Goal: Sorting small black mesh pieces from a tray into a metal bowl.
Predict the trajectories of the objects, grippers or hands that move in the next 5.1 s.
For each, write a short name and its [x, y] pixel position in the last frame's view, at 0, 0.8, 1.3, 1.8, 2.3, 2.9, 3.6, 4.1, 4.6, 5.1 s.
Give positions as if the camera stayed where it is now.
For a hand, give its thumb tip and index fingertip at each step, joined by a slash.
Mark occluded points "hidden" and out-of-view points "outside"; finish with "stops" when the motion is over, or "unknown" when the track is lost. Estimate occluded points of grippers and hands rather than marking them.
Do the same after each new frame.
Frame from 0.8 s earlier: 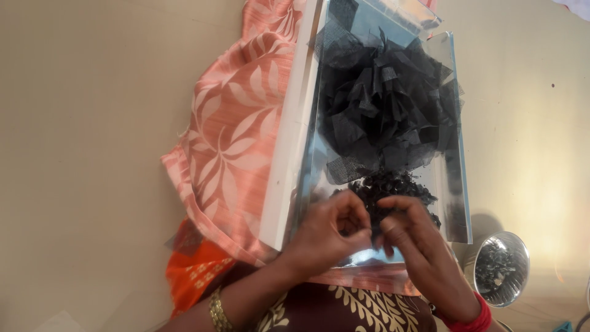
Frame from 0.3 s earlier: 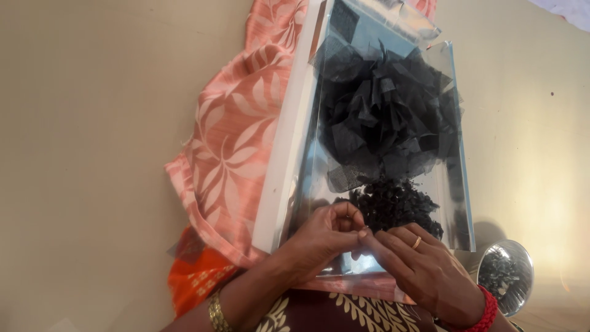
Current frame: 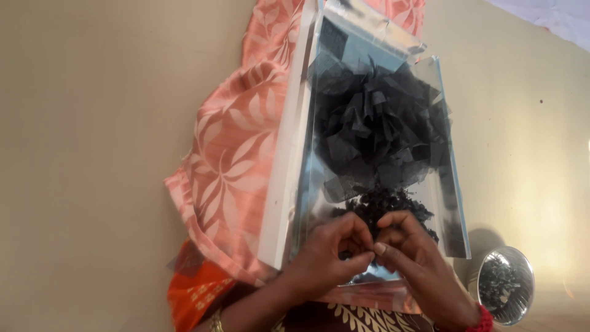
small black mesh piece: [373, 249] [358, 232] [360, 217] [354, 228] [357, 225] [349, 224] [346, 222] stops
left hand: [371, 260]/[367, 245] [356, 258]/[361, 248] [351, 215]/[353, 207] [350, 224]/[356, 222] [350, 214]/[360, 215] [344, 212]/[355, 211] [340, 215]/[351, 216] [342, 211]/[352, 211] [334, 219]/[353, 208] [335, 220]/[355, 211]
right hand: [379, 245]/[378, 228] [364, 197]/[368, 181] [371, 246]/[363, 232] [487, 196]/[483, 186] [433, 235]/[427, 223] [431, 225]/[428, 225] [481, 205]/[482, 197] [361, 220]/[354, 210] [367, 222]/[355, 210] [370, 220]/[362, 210]

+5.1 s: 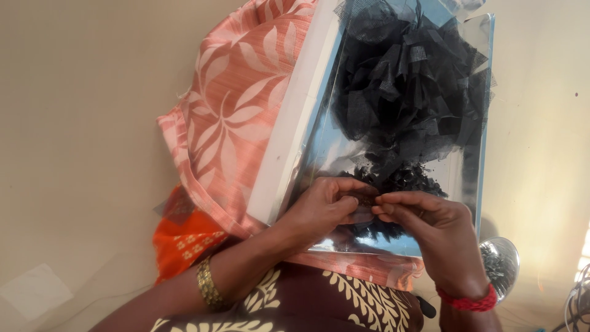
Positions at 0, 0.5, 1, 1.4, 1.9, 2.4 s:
right hand: [393, 209]/[385, 197] [499, 201]/[501, 193] [495, 183]/[503, 168] [392, 177]/[383, 156] [428, 182]/[429, 163] [395, 205]/[393, 193]

